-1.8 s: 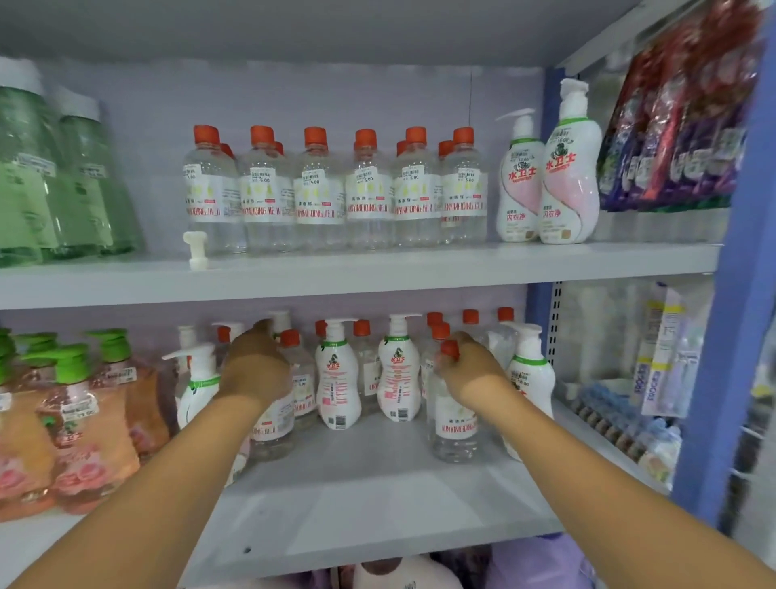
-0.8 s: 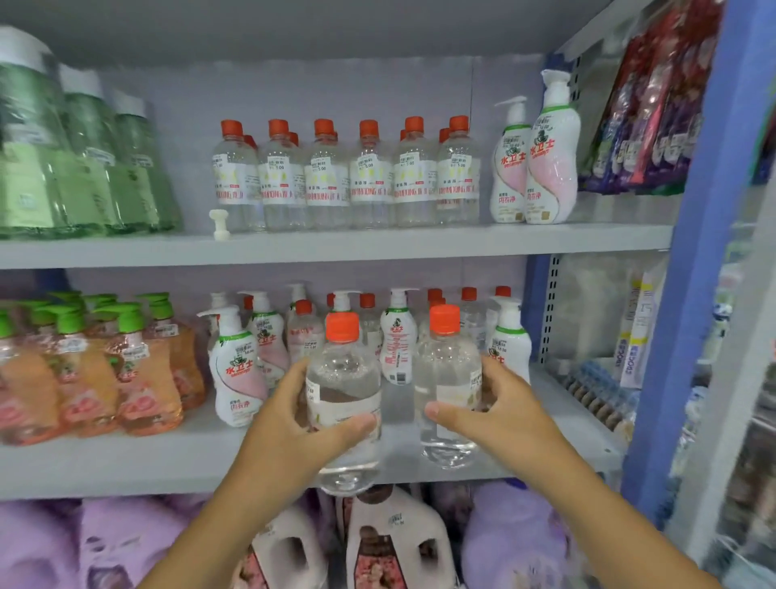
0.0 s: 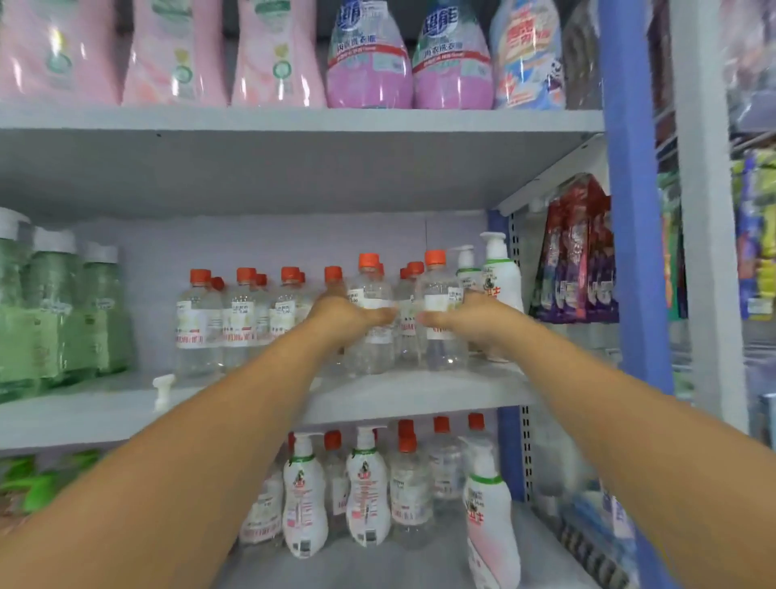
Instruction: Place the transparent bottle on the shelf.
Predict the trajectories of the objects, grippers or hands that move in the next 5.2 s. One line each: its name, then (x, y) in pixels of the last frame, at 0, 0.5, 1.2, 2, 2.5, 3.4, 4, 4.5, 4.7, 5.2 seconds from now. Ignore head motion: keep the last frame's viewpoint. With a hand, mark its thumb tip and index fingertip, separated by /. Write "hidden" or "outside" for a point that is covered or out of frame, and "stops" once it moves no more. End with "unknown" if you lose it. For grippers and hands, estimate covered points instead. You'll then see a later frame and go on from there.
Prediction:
clear bottle with orange cap: (263, 504) (263, 504) (263, 504) (263, 504) (263, 504) (265, 504) (270, 561) outside (167, 473) (264, 313)
clear bottle with orange cap: (410, 486) (410, 486) (410, 486) (410, 486) (410, 486) (407, 488) (400, 567) (395, 584) (401, 448) (357, 313)
left hand: (399, 309)/(354, 298) (385, 352)/(370, 325) (402, 342)/(370, 316) (402, 339)/(373, 317) (365, 340)/(344, 304) (269, 458)/(260, 454) (294, 571)/(258, 497) outside/(216, 583) (201, 501)/(159, 429) (287, 305)/(250, 296)
right hand: (412, 313)/(442, 306) (419, 325)/(432, 313) (422, 338)/(437, 315) (423, 336)/(437, 314) (445, 322)/(468, 297) (382, 490)/(408, 454) (383, 585)/(403, 527) outside/(396, 575) (375, 526)/(398, 447) (326, 337)/(359, 313)

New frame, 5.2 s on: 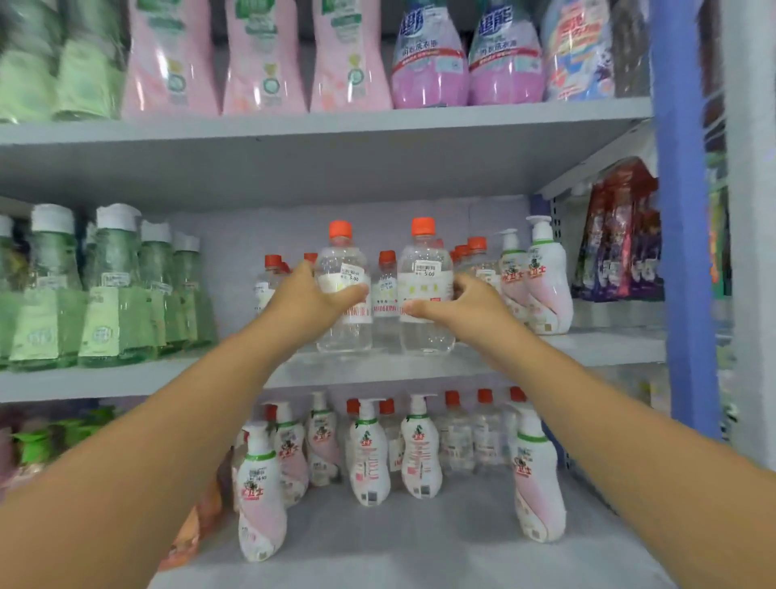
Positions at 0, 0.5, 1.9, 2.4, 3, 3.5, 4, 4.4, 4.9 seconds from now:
clear bottle with orange cap: (480, 270) (480, 270) (480, 270) (480, 270) (481, 290) stops
clear bottle with orange cap: (426, 288) (393, 293) stops
white and pink pump bottle: (420, 451) (420, 451) (420, 451) (420, 451) (420, 451) (420, 451) (420, 451) (416, 446) (457, 439)
left hand: (365, 281)/(331, 275) (362, 306)/(340, 305) (359, 331)/(351, 306) (358, 330)/(343, 310) (358, 329)/(349, 312) (335, 300)/(322, 302) (273, 493)/(243, 474) (279, 509)/(251, 470) (383, 445)/(351, 423)
right hand: (401, 307)/(423, 289) (372, 314)/(409, 256) (382, 250)/(388, 256) (468, 224)/(476, 217) (476, 259)/(489, 256) (473, 266)/(494, 254) (427, 440)/(428, 428) (409, 453)/(424, 438) (442, 448)/(455, 432)

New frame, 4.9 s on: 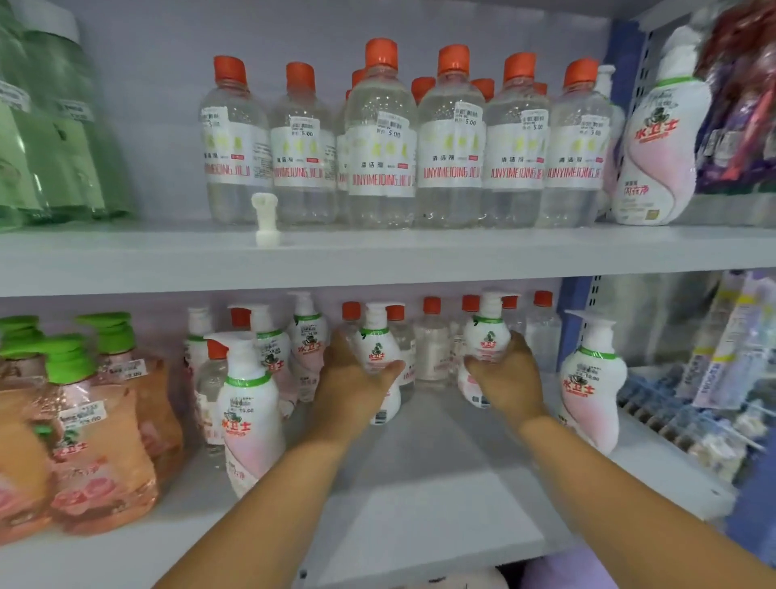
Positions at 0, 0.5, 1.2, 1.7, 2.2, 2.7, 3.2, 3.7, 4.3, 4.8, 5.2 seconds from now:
clear bottle with orange cap: (350, 330) (350, 330) (353, 345) (406, 401) (391, 425) (307, 536) outside (211, 128) (217, 136) (224, 137) (225, 138)
clear bottle with orange cap: (401, 349) (401, 349) (461, 387) (491, 399) (473, 410) (449, 438) (446, 11) (312, 115) (295, 136) (309, 140) (309, 142)
white and pink pump bottle: (378, 367) (315, 359) (312, 373) stops
white and pink pump bottle: (485, 352) (500, 364) stops
left hand: (402, 362)/(354, 334) (336, 369)/(288, 336) (362, 323)/(346, 302) (402, 352)/(399, 318) (430, 462)/(387, 409) outside/(294, 457) outside (252, 149)/(206, 133) (238, 165)/(201, 135) (251, 176)/(199, 143) (247, 175)/(198, 142)
right hand: (467, 362)/(485, 344) (427, 335)/(442, 304) (458, 336)/(453, 329) (474, 402)/(486, 351) (463, 451)/(473, 391) (421, 509)/(447, 431) (375, 83)/(428, 60) (248, 152)/(345, 83) (261, 172)/(343, 86) (286, 27)/(300, 47) (283, 48)/(320, 81)

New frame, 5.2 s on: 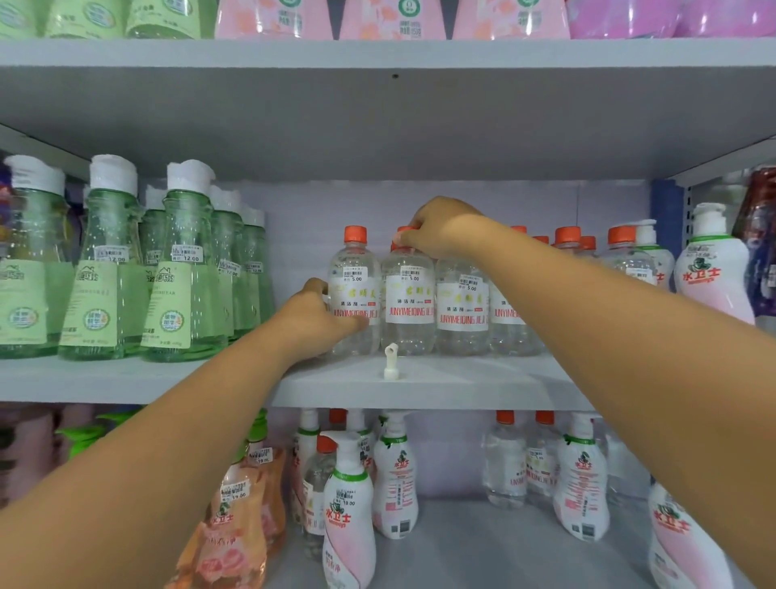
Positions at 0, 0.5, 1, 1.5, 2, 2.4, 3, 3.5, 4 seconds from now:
white and pink pump bottle: (715, 270) (715, 270) (715, 270) (706, 290) (659, 286) (573, 286) (549, 276) (483, 531) (417, 515)
white and pink pump bottle: (655, 257) (655, 257) (655, 257) (655, 257) (659, 275) (663, 290) (677, 281) (765, 510) (591, 531)
left hand: (367, 317)/(334, 292) (367, 316)/(336, 291) (365, 308)/(336, 292) (339, 250)/(336, 244) (717, 293)/(642, 289) (639, 299)/(598, 277) (603, 297)/(561, 275) (527, 584)/(489, 527) (444, 556)/(393, 496)
right hand: (396, 235)/(416, 248) (393, 236)/(420, 248) (393, 234)/(410, 228) (704, 235)/(716, 227) (694, 285)/(688, 285) (680, 257)/(691, 254) (665, 301)/(668, 298) (738, 552)/(745, 532) (581, 562)/(592, 540)

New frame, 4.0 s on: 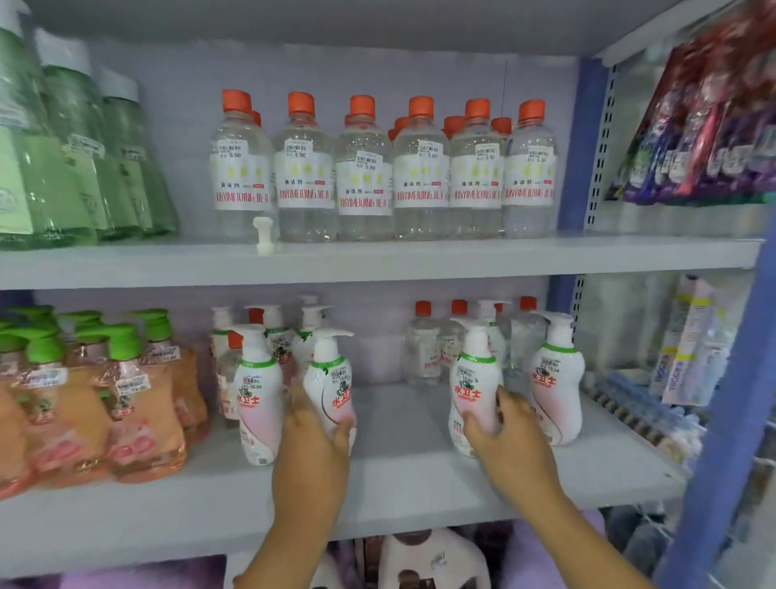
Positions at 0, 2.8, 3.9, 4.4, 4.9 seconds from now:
clear bottle with orange cap: (422, 346) (393, 411) (396, 410) (546, 350) (506, 161)
clear bottle with orange cap: (453, 340) (432, 343) (482, 405) (711, 267) (574, 164)
white and pink pump bottle: (474, 391) (405, 353) stops
left hand: (348, 423)/(301, 379) (413, 425)/(385, 377) (428, 440)/(392, 403) (619, 409)/(572, 349) (551, 160)/(515, 155)
right hand: (466, 416)/(479, 400) (430, 309)/(438, 313) (470, 459)/(482, 408) (751, 386)/(736, 272) (568, 202)/(571, 177)

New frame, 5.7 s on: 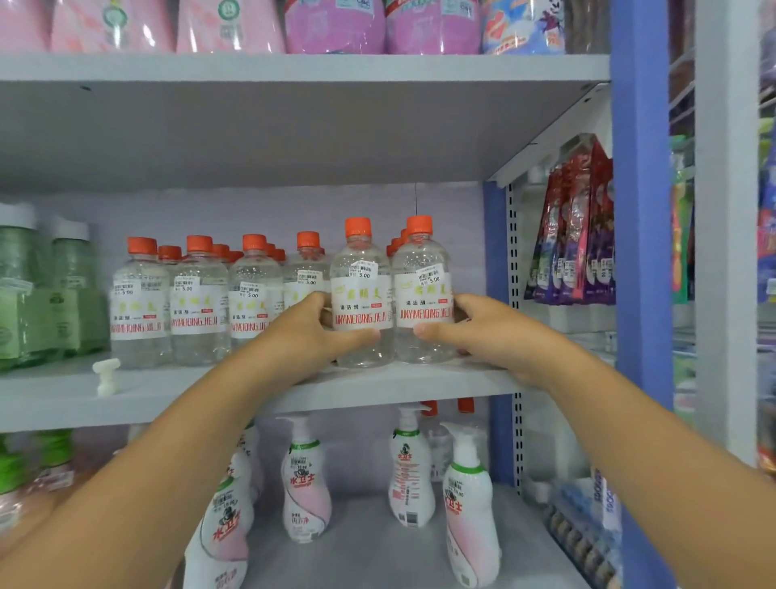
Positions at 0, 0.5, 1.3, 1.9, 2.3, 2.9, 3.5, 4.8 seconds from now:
clear bottle with orange cap: (433, 437) (433, 437) (433, 437) (433, 437) (433, 437) (433, 437) (427, 450) outside
clear bottle with orange cap: (467, 432) (467, 432) (467, 432) (467, 432) (467, 432) (467, 432) (468, 445) (349, 537)
white and pink pump bottle: (411, 470) (411, 470) (411, 470) (411, 470) (403, 469) (371, 456) (371, 456) hidden
white and pink pump bottle: (469, 512) (469, 512) (469, 512) (402, 509) (315, 501) (306, 505) stops
left hand: (381, 328)/(357, 307) (378, 327)/(355, 306) (348, 339)/(332, 312) (415, 540)/(388, 494) (340, 505)/(306, 477) (417, 475)/(402, 454) (444, 467)/(426, 447) outside
right hand: (414, 326)/(417, 310) (412, 327)/(425, 310) (497, 349)/(504, 325) (396, 554)/(400, 525) (400, 488)/(421, 461) (446, 450)/(443, 457) (449, 461)/(468, 450) outside/(344, 553)

